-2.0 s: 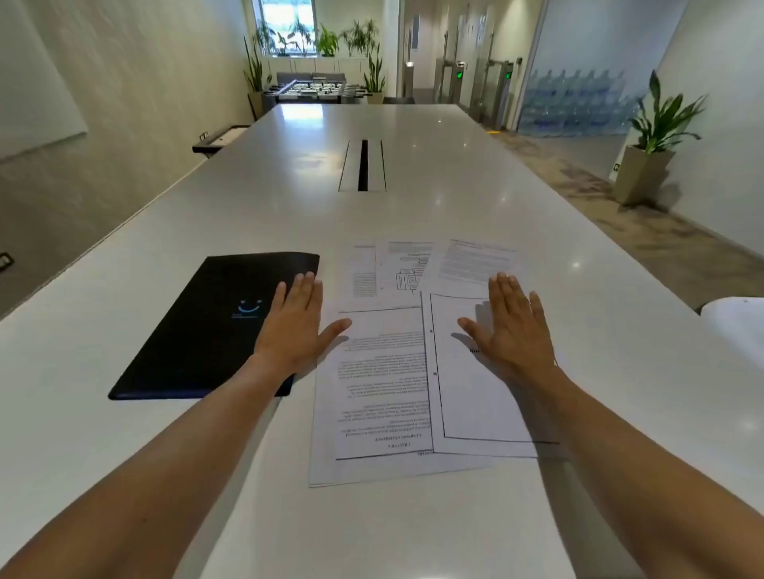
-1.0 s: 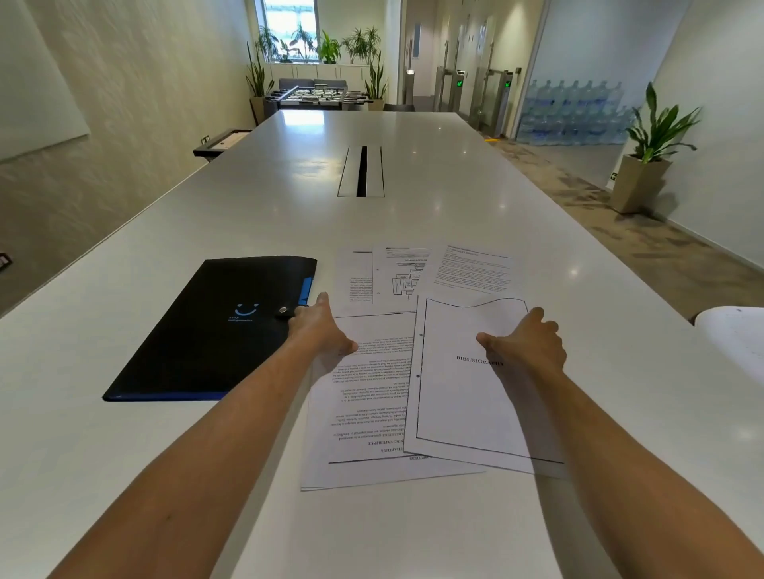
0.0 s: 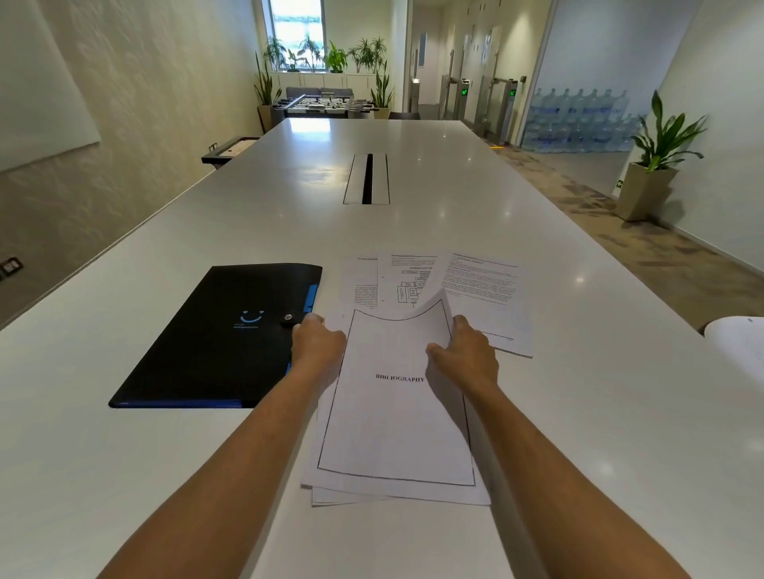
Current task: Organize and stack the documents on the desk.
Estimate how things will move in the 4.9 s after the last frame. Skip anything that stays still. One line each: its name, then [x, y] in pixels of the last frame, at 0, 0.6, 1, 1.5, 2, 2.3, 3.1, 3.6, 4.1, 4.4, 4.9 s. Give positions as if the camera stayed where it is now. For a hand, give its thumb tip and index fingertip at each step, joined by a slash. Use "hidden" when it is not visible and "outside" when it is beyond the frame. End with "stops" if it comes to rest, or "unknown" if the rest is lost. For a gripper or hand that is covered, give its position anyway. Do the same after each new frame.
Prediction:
bibliography title sheet: [400, 386] [398, 394] [400, 331] [408, 286] [456, 281] [489, 304] [475, 322] [476, 321] [477, 322] [462, 319] [425, 366]
chapter text sheet: [328, 406] [326, 419] [325, 332] hidden hidden hidden hidden hidden hidden hidden hidden
sheets with workflow diagram: [400, 288] [400, 288] [400, 288] [400, 288] [400, 288] [400, 288] [403, 292] [405, 290] [381, 266] [345, 197] [420, 276]
left hand: [337, 341]/[323, 319] [363, 345]/[349, 320] [366, 274]/[352, 243] [377, 270]/[355, 241] [352, 267]/[347, 274] [363, 311]/[335, 300] [393, 313]/[346, 291] [394, 312]/[359, 292] [350, 283]/[341, 255] [328, 215]/[309, 180] [369, 284]/[365, 255]
right hand: [432, 346]/[451, 326] [438, 341]/[450, 334] [443, 313]/[446, 293] [448, 304]/[464, 268] [484, 312]/[496, 289] [517, 328]/[526, 316] [509, 339]/[514, 332] [507, 339]/[515, 329] [507, 341]/[514, 328] [493, 338]/[499, 322] [462, 328]/[462, 325]

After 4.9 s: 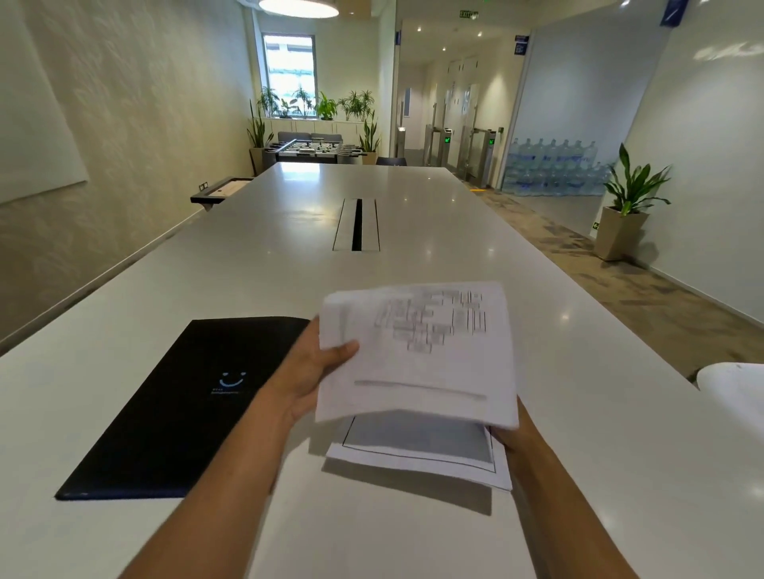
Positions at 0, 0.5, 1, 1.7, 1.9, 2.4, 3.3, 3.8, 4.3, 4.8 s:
sheets with workflow diagram: [418, 346] [414, 399] [403, 398] [417, 328] [406, 337] [389, 386] [383, 387] [378, 391] [366, 455] hidden
industry profile text sheet: [488, 343] [488, 343] [488, 343] [488, 343] [488, 343] [488, 343] [461, 345] [502, 282] [400, 360] [379, 391]
left hand: [362, 351]/[357, 317] [372, 389]/[361, 368] [378, 383]/[359, 349] [386, 341]/[374, 320] [373, 338]/[359, 315] [353, 391]/[344, 368] [354, 392]/[345, 368] [354, 391]/[343, 370] [332, 349]/[334, 367] [352, 383]/[340, 366]
right hand: [461, 394]/[462, 392] [465, 390]/[455, 382] [468, 356]/[449, 353] [454, 354]/[470, 322] [510, 331]/[503, 333] [461, 391]/[526, 363] [485, 389]/[507, 388] [553, 333]/[570, 312] [460, 398]/[469, 381] [431, 430]/[435, 402]

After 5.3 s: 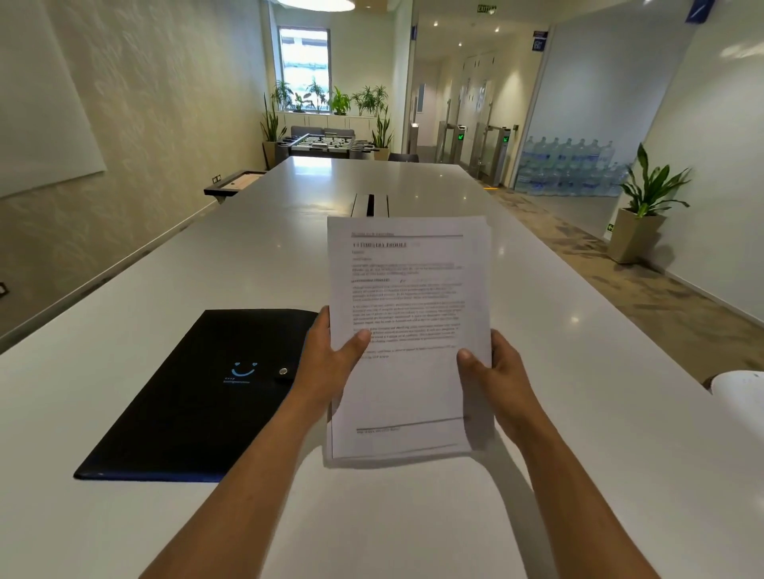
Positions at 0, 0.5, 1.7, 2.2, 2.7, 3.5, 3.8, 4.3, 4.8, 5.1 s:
industry profile text sheet: [407, 334] [416, 332] [415, 331] [411, 333] [408, 267] [426, 329] [422, 331] [424, 330] [440, 312] [414, 299]
left hand: [369, 330]/[359, 307] [371, 317]/[355, 295] [371, 334]/[369, 317] [345, 260]/[343, 248] [321, 222]/[293, 208] [350, 306]/[350, 292] [349, 342]/[338, 322] [350, 349]/[341, 329] [297, 299]/[302, 305] [366, 312]/[362, 298]
right hand: [457, 350]/[460, 333] [455, 343]/[480, 305] [458, 366]/[466, 334] [464, 355]/[466, 327] [494, 330]/[524, 310] [499, 315]/[501, 304] [476, 350]/[484, 336] [477, 361]/[480, 348] [487, 357]/[497, 338] [446, 361]/[458, 344]

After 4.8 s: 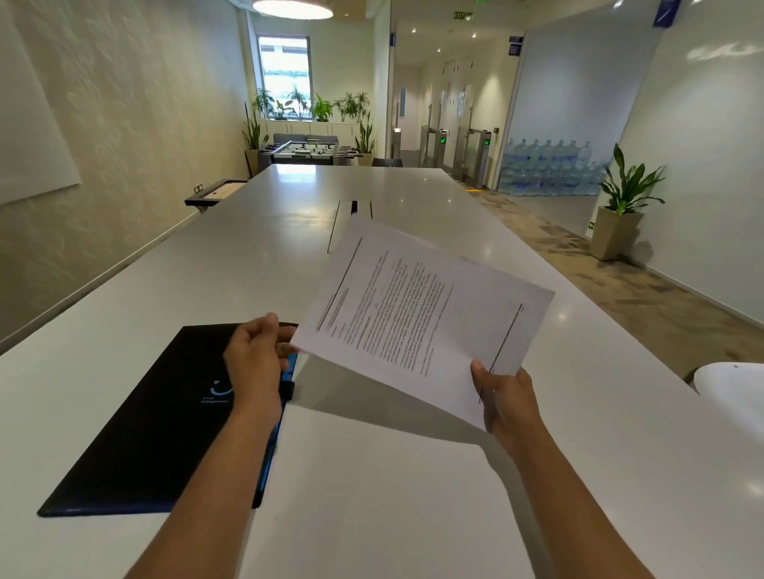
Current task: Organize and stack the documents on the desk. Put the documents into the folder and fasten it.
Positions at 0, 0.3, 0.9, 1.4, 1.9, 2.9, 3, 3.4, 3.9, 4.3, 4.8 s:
industry profile text sheet: [420, 322] [393, 310] [365, 298] [398, 339] [406, 340] [399, 410] stops
left hand: [274, 314]/[279, 319] [344, 325]/[341, 310] [310, 290]/[319, 279] [343, 348]/[337, 329] [352, 348]/[338, 336] [340, 398]/[342, 394] [330, 394]/[331, 391] [235, 395]/[233, 377] [241, 406]/[239, 382] [242, 406]/[238, 381] [278, 411]/[255, 386]
right hand: [471, 365]/[481, 344] [430, 370]/[442, 352] [465, 334]/[488, 305] [436, 367]/[451, 338] [450, 370]/[462, 351] [456, 422]/[470, 405] [450, 406]/[465, 383] [299, 385]/[303, 374] [254, 396]/[265, 387] [262, 396]/[268, 385] [299, 387]/[301, 368]

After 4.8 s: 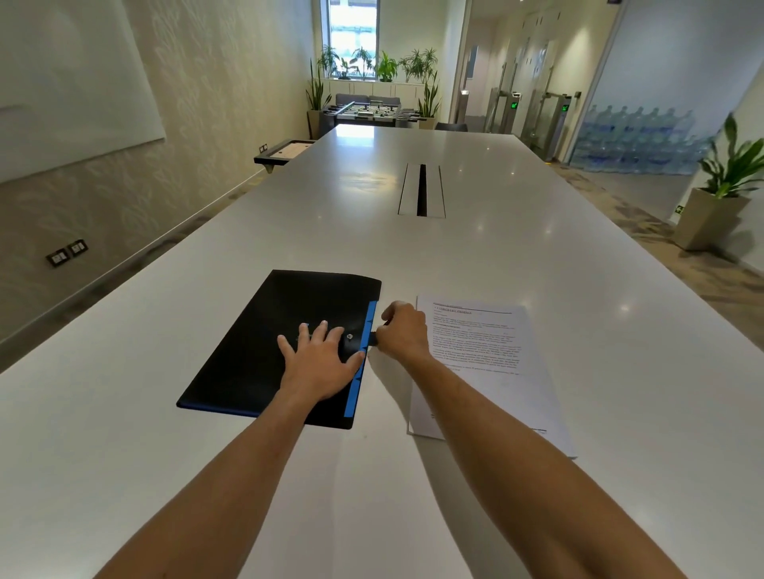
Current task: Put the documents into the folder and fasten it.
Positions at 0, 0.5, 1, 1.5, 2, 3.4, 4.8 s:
black and blue smiley folder: [291, 344] [297, 337] [300, 335] [300, 332] [306, 340] [324, 342] [333, 341]
industry profile text sheet: [481, 367] [481, 367] [481, 367] [481, 367] [481, 367] [476, 364] [484, 308]
left hand: [362, 351]/[339, 327] [354, 306]/[347, 291] [366, 339]/[332, 269] [327, 308]/[321, 264] [350, 323]/[371, 275] [411, 363]/[380, 349] [378, 334]/[378, 333]
right hand: [381, 332]/[384, 316] [393, 328]/[390, 313] [389, 323]/[389, 309] [393, 323]/[393, 308] [437, 322]/[454, 308] [517, 347]/[548, 343] [534, 306]/[543, 288]

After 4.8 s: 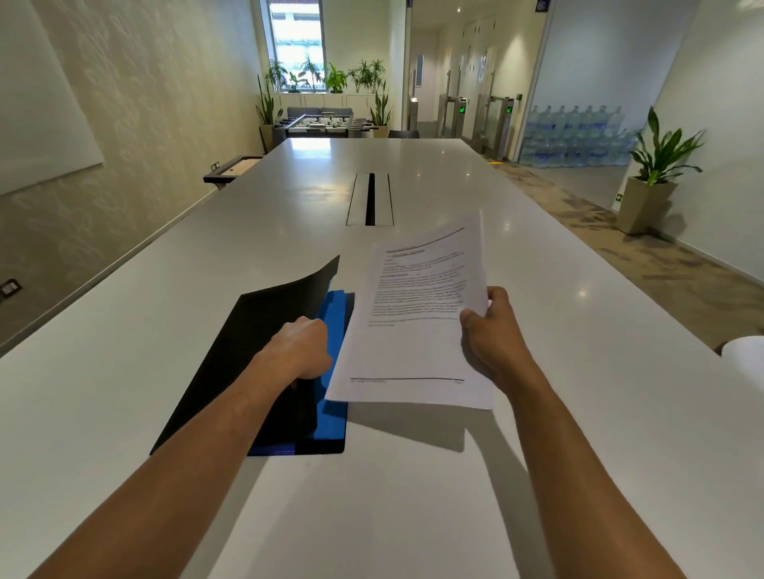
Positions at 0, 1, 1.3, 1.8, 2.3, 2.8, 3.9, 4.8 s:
black and blue smiley folder: [265, 368] [336, 378] [338, 379] stops
industry profile text sheet: [418, 316] [394, 431] [402, 444] hidden hidden hidden hidden hidden
left hand: [319, 354]/[317, 352] [390, 343]/[389, 347] [403, 341]/[405, 328] [430, 384]/[402, 352] [407, 377]/[403, 355] [406, 376]/[401, 356] [404, 374]/[401, 358] [392, 373]/[386, 350]
right hand: [466, 309]/[473, 291] [374, 381]/[370, 362] [401, 340]/[412, 325] [433, 352]/[447, 334] [405, 365]/[404, 359] [405, 369]/[402, 360] [402, 371]/[402, 365] [404, 369]/[400, 359]

